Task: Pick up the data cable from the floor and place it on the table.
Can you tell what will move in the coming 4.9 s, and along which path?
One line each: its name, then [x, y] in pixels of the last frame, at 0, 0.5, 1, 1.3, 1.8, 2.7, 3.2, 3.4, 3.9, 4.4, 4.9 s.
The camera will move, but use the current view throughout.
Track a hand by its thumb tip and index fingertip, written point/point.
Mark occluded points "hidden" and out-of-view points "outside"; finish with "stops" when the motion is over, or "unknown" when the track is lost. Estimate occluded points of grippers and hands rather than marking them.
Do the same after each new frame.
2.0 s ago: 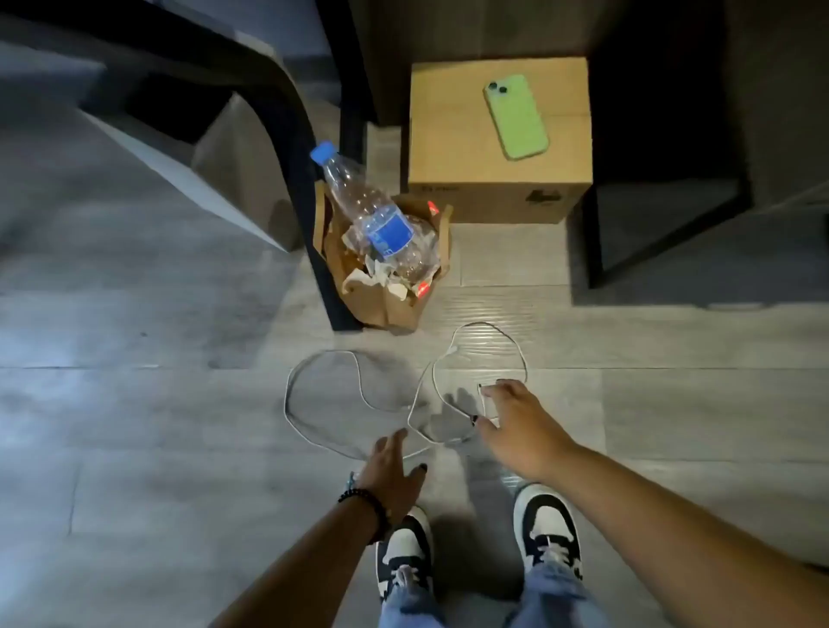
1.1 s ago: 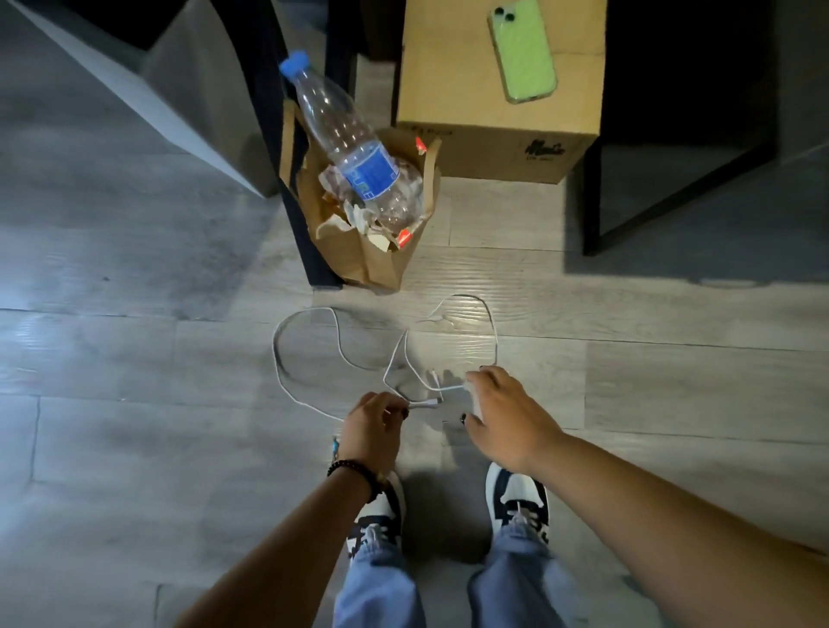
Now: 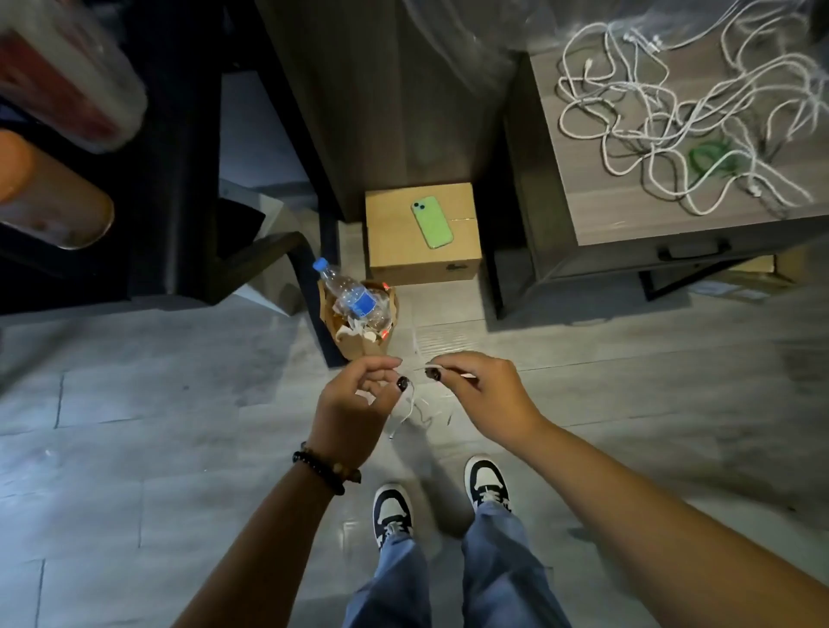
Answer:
white data cable: [407, 395] [421, 295] [420, 216] [392, 227] [415, 328] [491, 339] [462, 314] [455, 333] [458, 316] [513, 326] [477, 322]
left hand: [394, 380]/[399, 364] [421, 341]/[423, 328] [366, 299]/[391, 308] [373, 237]/[405, 221] [355, 297]/[280, 227] [499, 371]/[476, 314] [446, 323]/[446, 321] [488, 310]/[476, 309] [467, 286]/[477, 293] [539, 350]/[527, 324] [497, 323]/[495, 331]
right hand: [437, 372]/[424, 365] [488, 250]/[462, 223] [559, 188]/[540, 165] [444, 316]/[444, 281] [464, 337]/[478, 349] [528, 301]/[524, 306] [546, 310]/[538, 327] [500, 342]/[501, 364] [512, 350]/[504, 369] [556, 284]/[551, 263] [545, 307]/[539, 298]

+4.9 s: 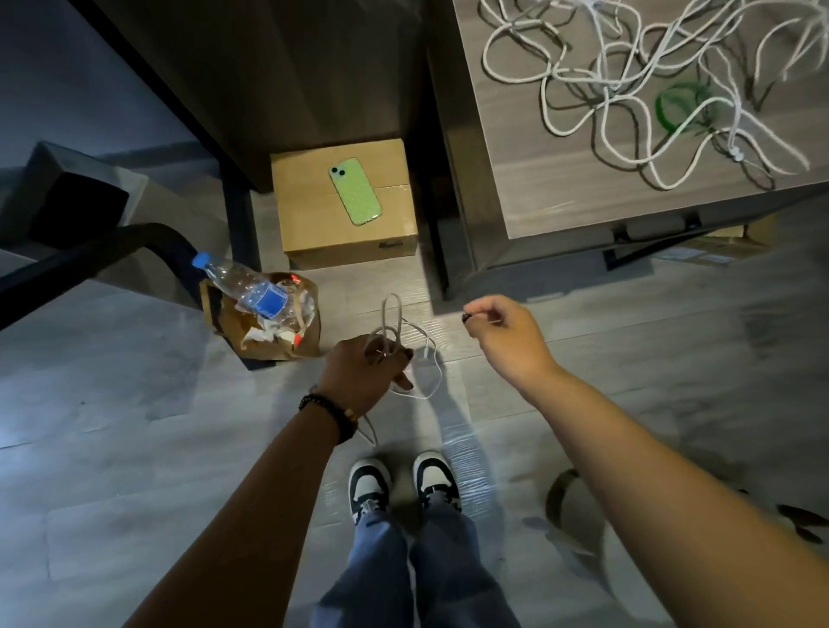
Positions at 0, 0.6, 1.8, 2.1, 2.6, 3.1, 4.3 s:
white data cable: [385, 343] [363, 367] [264, 290] [112, 252] hidden hidden hidden
white data cable: [417, 363] [417, 363] [387, 333] [452, 242] hidden hidden hidden
left hand: [405, 348]/[405, 358] [375, 372]/[373, 376] [308, 319]/[300, 297] [247, 301]/[237, 315] unknown
right hand: [468, 321]/[459, 311] [440, 379]/[444, 387] [449, 344]/[418, 325] [642, 291]/[529, 189] unknown

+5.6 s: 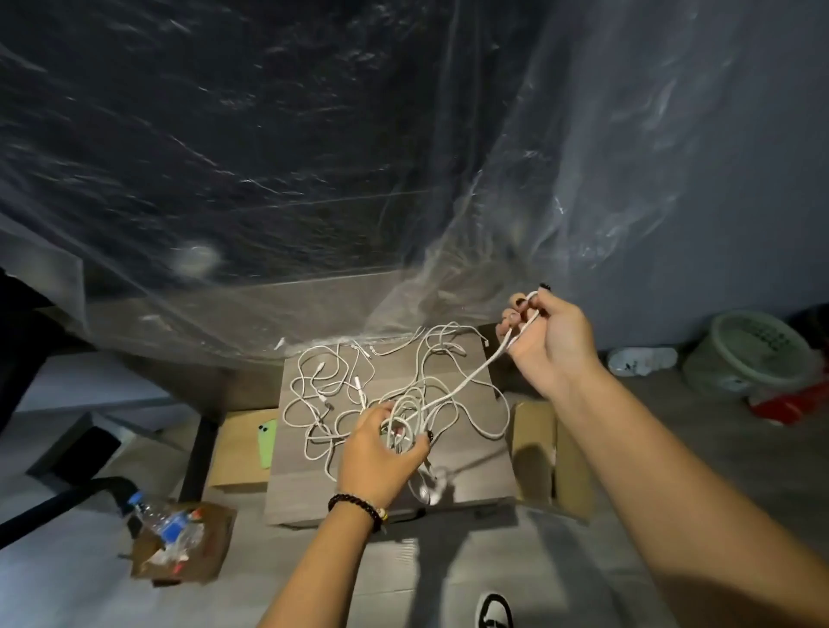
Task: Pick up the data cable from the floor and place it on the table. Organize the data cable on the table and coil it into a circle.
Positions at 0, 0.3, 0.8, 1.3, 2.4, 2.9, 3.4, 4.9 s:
white data cable: [402, 425] [347, 435] [347, 414] [375, 409] [370, 426] [392, 555] [397, 591] [324, 518]
white data cable: [473, 375] [424, 417] [396, 423] [409, 398] [410, 410] [448, 526] [440, 571] [344, 467]
left hand: [425, 432]/[396, 405] [370, 450]/[347, 457] [377, 423]/[358, 425] [393, 410]/[385, 412] [393, 431]/[378, 423] [411, 549]/[407, 560] [412, 595]/[411, 599] [303, 503]/[323, 480]
right hand: [529, 294]/[532, 302] [446, 330]/[450, 341] [405, 442]/[422, 449] [425, 407]/[424, 409] [436, 418]/[426, 427] [487, 540]/[479, 547] [430, 586]/[427, 580] [340, 463]/[338, 455]

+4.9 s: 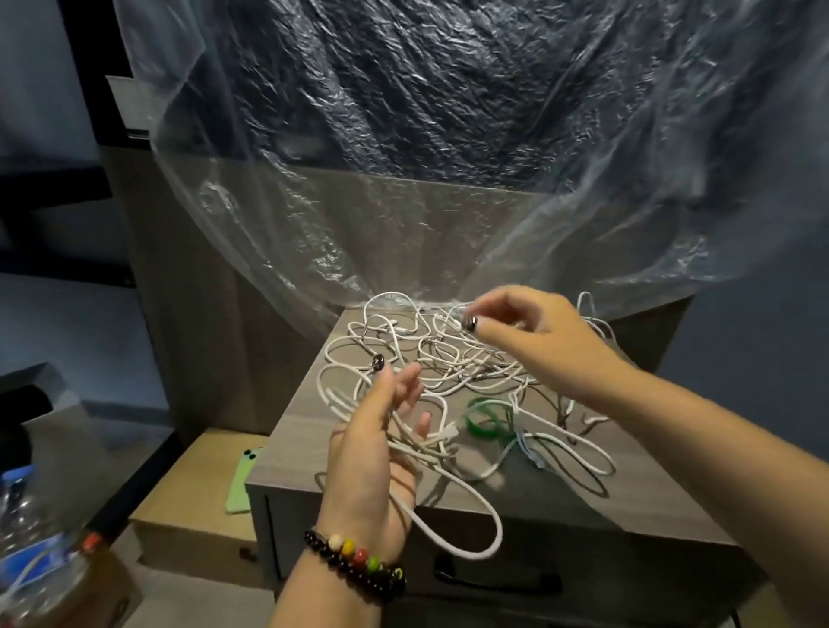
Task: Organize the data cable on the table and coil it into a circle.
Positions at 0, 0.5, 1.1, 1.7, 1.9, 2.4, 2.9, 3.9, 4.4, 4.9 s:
white data cable: [402, 447] [448, 493] [365, 439] [464, 262] [469, 301] [486, 305] stops
long white data cable: [434, 414] [434, 414] [434, 414] [434, 414] [434, 414] [434, 414] [434, 414] [434, 414] [434, 414] [423, 430]
white data cable: [583, 371] [583, 371] [583, 371] [583, 371] [583, 371] [583, 371] [584, 364] [653, 440] [612, 430] [598, 406]
left hand: [385, 368]/[418, 368] [438, 403]/[502, 418] [361, 361]/[402, 335] [411, 398]/[424, 368] [450, 415]/[476, 403] [473, 411]/[482, 393] [561, 461]/[553, 398] [568, 474]/[579, 386] [477, 446]/[497, 393] [405, 389]/[428, 394]
right hand: [467, 329]/[461, 319] [449, 518]/[464, 511] [374, 444]/[381, 442] [479, 269]/[483, 266] [486, 315]/[490, 313] [630, 355]/[621, 340] [612, 359]/[624, 352] [672, 475]/[658, 459] [554, 476]/[553, 431] [573, 403]/[547, 377]

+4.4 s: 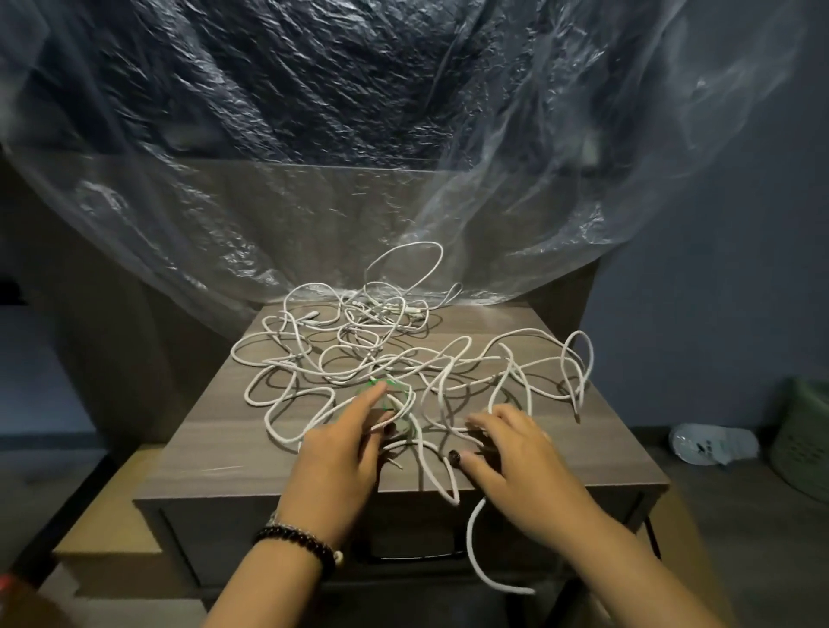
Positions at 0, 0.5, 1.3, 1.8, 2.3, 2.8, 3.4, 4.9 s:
green cable tie strap: [389, 399] [389, 399] [363, 328] [436, 321] stops
long white data cable: [324, 414] [313, 419] [309, 423] [314, 415] [327, 407] [313, 409] [314, 417] [279, 446]
white data cable: [518, 395] [509, 374] [521, 386] stops
left hand: [379, 428]/[392, 373] [283, 381]/[310, 383] [234, 395]/[265, 381] [281, 377]/[311, 397] [318, 367]/[331, 387] [265, 380]/[266, 360] [276, 390]/[274, 371] [220, 390]/[233, 376]
right hand: [453, 446]/[456, 403] [473, 374]/[452, 352] [375, 320]/[365, 326] [429, 290]/[428, 279] [373, 313]/[366, 316] [344, 266]/[344, 266] [333, 276]/[338, 291] [363, 461]/[341, 462]

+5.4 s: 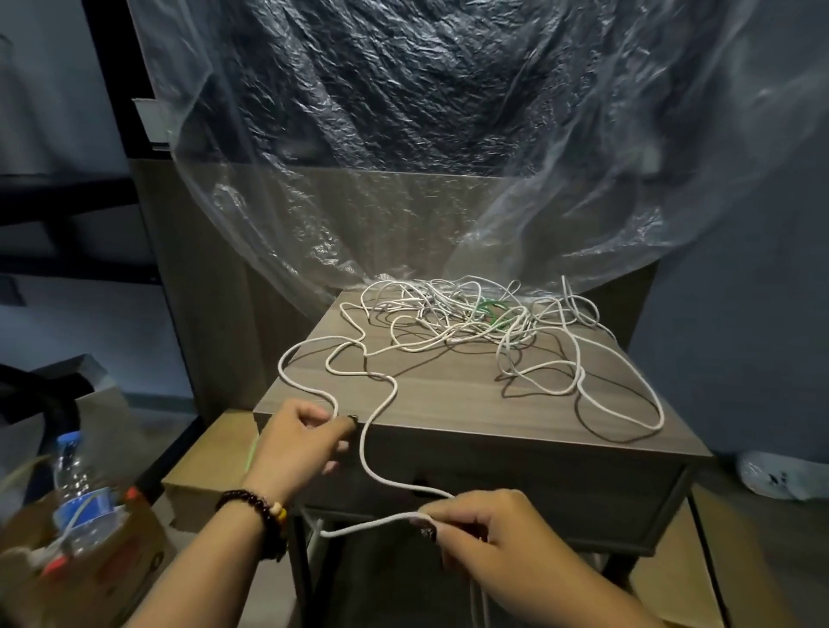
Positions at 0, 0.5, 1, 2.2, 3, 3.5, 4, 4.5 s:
long white data cable: [367, 447] [429, 451] [449, 461] [451, 486] [445, 510] [434, 498] [412, 497] [445, 517]
left hand: [353, 425]/[333, 419] [411, 405]/[418, 406] [464, 502]/[473, 505] [402, 444]/[401, 435] [419, 408]/[405, 413] [366, 396]/[374, 376] [382, 446]/[405, 445] [381, 413]/[403, 372]
right hand: [424, 521]/[398, 514] [506, 436]/[491, 438] [493, 426]/[447, 441] [490, 447]/[486, 447] [484, 497]/[483, 510] [492, 455]/[493, 468] [419, 425]/[435, 457] [435, 479]/[447, 500]

